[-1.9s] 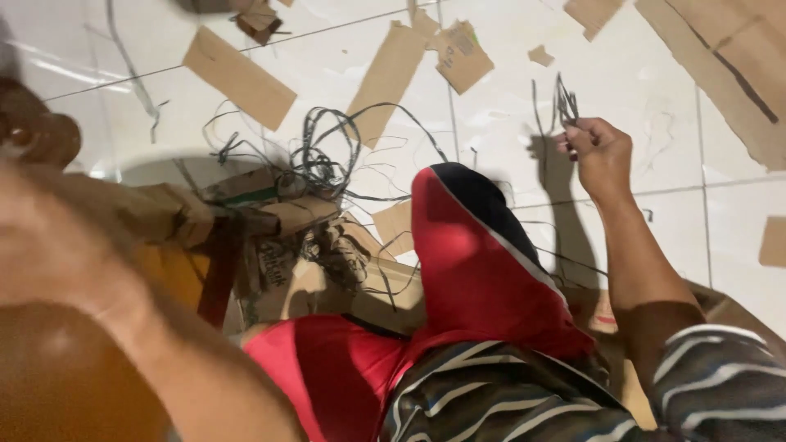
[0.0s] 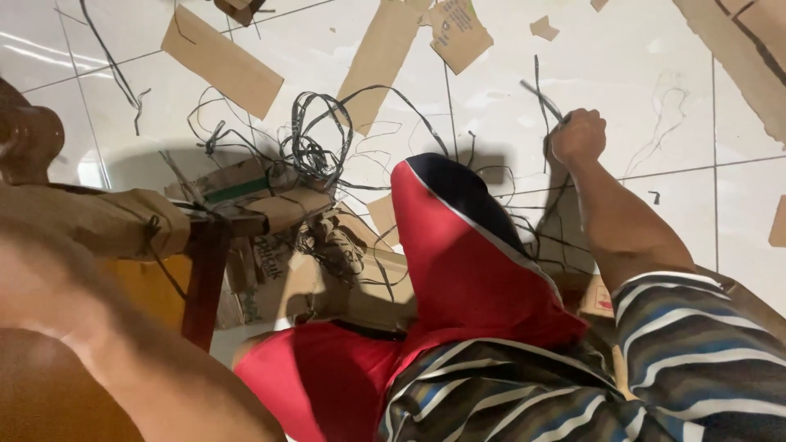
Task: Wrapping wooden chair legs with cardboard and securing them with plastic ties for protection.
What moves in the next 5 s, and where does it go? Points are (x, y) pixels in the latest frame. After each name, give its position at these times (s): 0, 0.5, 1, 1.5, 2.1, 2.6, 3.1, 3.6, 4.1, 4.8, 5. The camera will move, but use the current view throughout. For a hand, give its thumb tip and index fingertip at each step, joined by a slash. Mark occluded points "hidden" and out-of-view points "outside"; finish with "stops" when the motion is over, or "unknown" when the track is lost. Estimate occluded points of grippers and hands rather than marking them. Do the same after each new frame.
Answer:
dark plastic tie string: (547, 108) (390, 12) (52, 185) (4, 160) outside outside outside outside outside outside outside
left hand: (20, 171)/(34, 190) outside outside outside outside outside outside outside outside outside outside
right hand: (562, 126)/(568, 123) (394, 32)/(376, 30) outside outside outside outside outside outside outside outside outside

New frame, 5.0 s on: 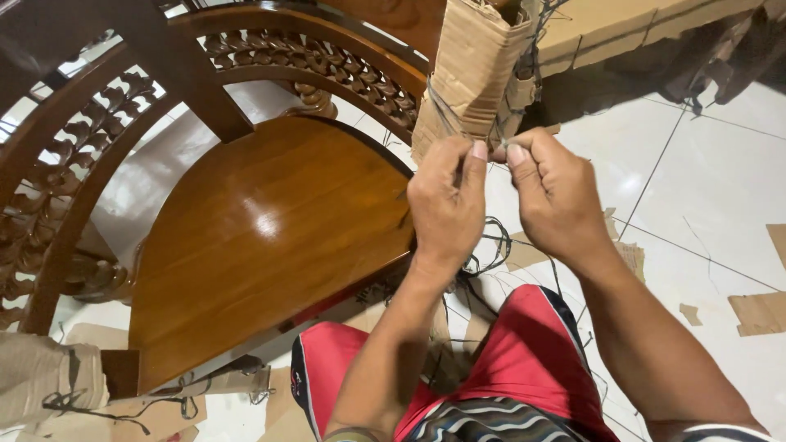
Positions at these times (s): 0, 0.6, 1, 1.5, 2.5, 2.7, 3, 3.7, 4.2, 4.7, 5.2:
dark plastic tie string: (457, 125) (470, 139) (473, 138) (469, 139) (484, 130) (483, 126) (485, 125) (457, 120) (487, 117) (480, 115) (488, 119)
left hand: (474, 144)/(485, 154) (470, 168)/(494, 139) (494, 162)/(504, 142) (484, 161)/(494, 138) (476, 148)/(492, 134) (469, 137)/(492, 124) (473, 134)/(482, 124) (462, 170)/(501, 146) (482, 135)/(478, 119) (473, 140)/(487, 92) (489, 129)/(492, 122)
right hand: (516, 145)/(497, 155) (496, 180)/(476, 189) (512, 178)/(490, 185) (507, 176)/(487, 185) (512, 153)/(499, 167) (539, 136)/(521, 152) (536, 119)/(522, 137) (499, 101)/(497, 124) (509, 108)/(506, 99) (487, 119)/(499, 105) (520, 120)/(505, 131)

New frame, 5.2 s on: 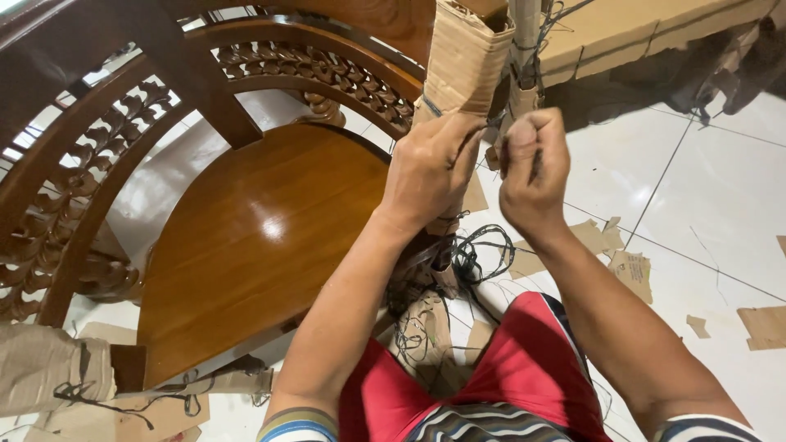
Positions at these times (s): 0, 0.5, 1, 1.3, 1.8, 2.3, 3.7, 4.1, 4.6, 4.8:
dark plastic tie string: (484, 123) (435, 113) (457, 138) (451, 136) (439, 119) (450, 122) (461, 122) (466, 129) (460, 129) (459, 118)
left hand: (485, 133)/(488, 126) (469, 148)/(467, 162) (479, 135)/(487, 135) (474, 132)/(484, 132) (463, 143)/(466, 149) (471, 156)/(472, 145) (465, 133)/(458, 123) (464, 128)/(462, 127) (448, 130)/(440, 133) (446, 124)/(441, 132)
right hand: (514, 124)/(501, 135) (463, 138)/(465, 146) (486, 143)/(487, 118) (488, 138)/(485, 145) (476, 153)/(470, 159) (489, 137)/(484, 125) (483, 142)/(471, 126) (476, 125)/(471, 105) (509, 112)/(513, 138) (492, 131)/(495, 154)

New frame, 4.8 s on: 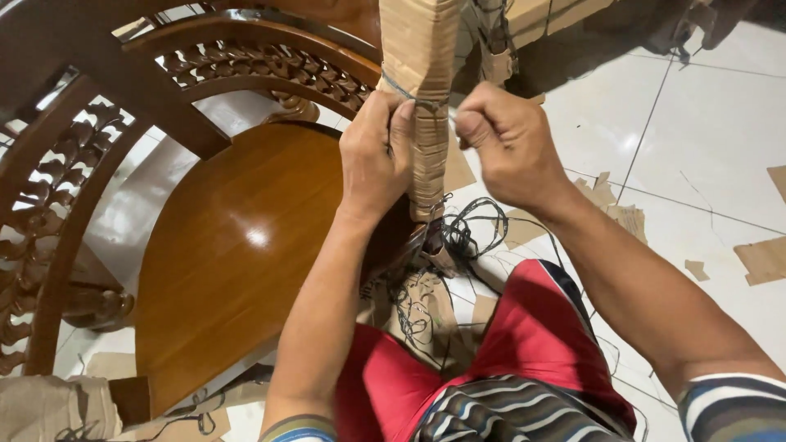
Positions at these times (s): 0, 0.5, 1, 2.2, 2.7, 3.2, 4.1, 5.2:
dark plastic tie string: (420, 102) (427, 101) (419, 106) (415, 112) (406, 105) (416, 111) (399, 108) (398, 88)
left hand: (407, 110)/(405, 119) (405, 110)/(406, 115) (405, 115)/(408, 122) (414, 115)/(412, 111) (418, 127)/(422, 117) (417, 126)/(424, 121) (412, 109)/(410, 104) (402, 94)/(385, 74)
right hand: (457, 112)/(464, 136) (497, 66)/(496, 69) (448, 109)/(457, 123) (442, 135)/(447, 146) (433, 116)/(425, 81) (434, 108)/(435, 114) (419, 117)/(414, 95) (408, 113)/(404, 110)

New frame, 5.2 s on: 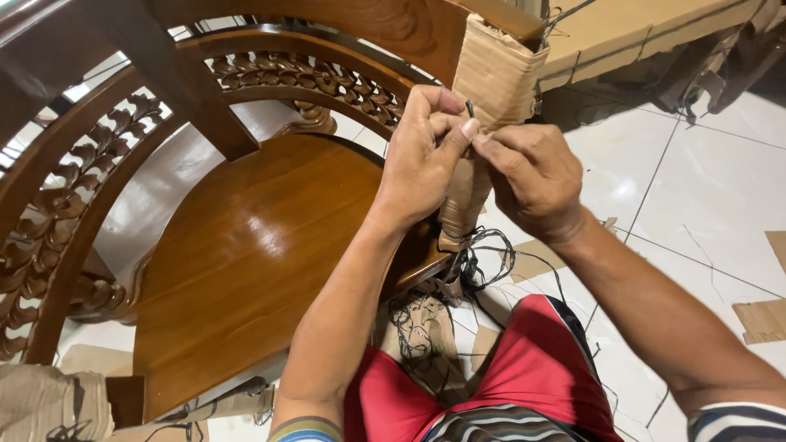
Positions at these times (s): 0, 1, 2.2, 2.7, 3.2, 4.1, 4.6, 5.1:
dark plastic tie string: (470, 118) (477, 130) (474, 129) (474, 129) (474, 133) (477, 141) (480, 140) (487, 138)
left hand: (472, 124)/(457, 103) (474, 149)/(472, 140) (481, 153)/(485, 148) (480, 153)/(487, 157) (481, 152)/(484, 154) (466, 153)/(470, 151) (481, 148)/(474, 131) (487, 141)/(481, 134)
right hand: (478, 143)/(475, 140) (492, 137)/(495, 150) (489, 145)/(492, 149) (491, 147)/(492, 151) (493, 150)/(494, 150) (513, 136)/(515, 145) stops

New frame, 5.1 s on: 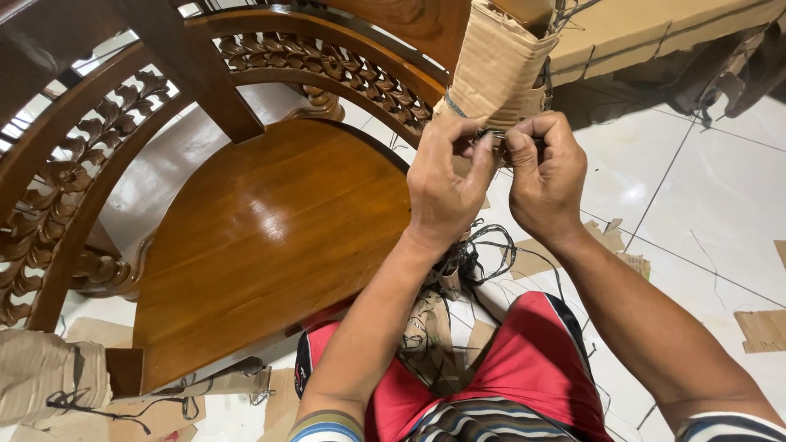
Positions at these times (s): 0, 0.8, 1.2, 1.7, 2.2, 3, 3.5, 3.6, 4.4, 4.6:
left hand: (486, 133)/(481, 125) (479, 136)/(479, 130) (487, 184)/(444, 151) (468, 215)/(430, 176) (392, 334)/(385, 314) (384, 348)/(374, 331) (380, 344)/(382, 332) (381, 334)/(384, 324) (411, 243)/(403, 226) (410, 242)/(402, 226)
right hand: (517, 127)/(515, 138) (530, 118)/(521, 135) (470, 164)/(498, 128) (445, 174)/(486, 155) (436, 197)/(473, 175) (448, 195)/(476, 172) (449, 195)/(477, 171) (446, 197)/(476, 171) (467, 248)/(460, 221) (474, 232)/(462, 230)

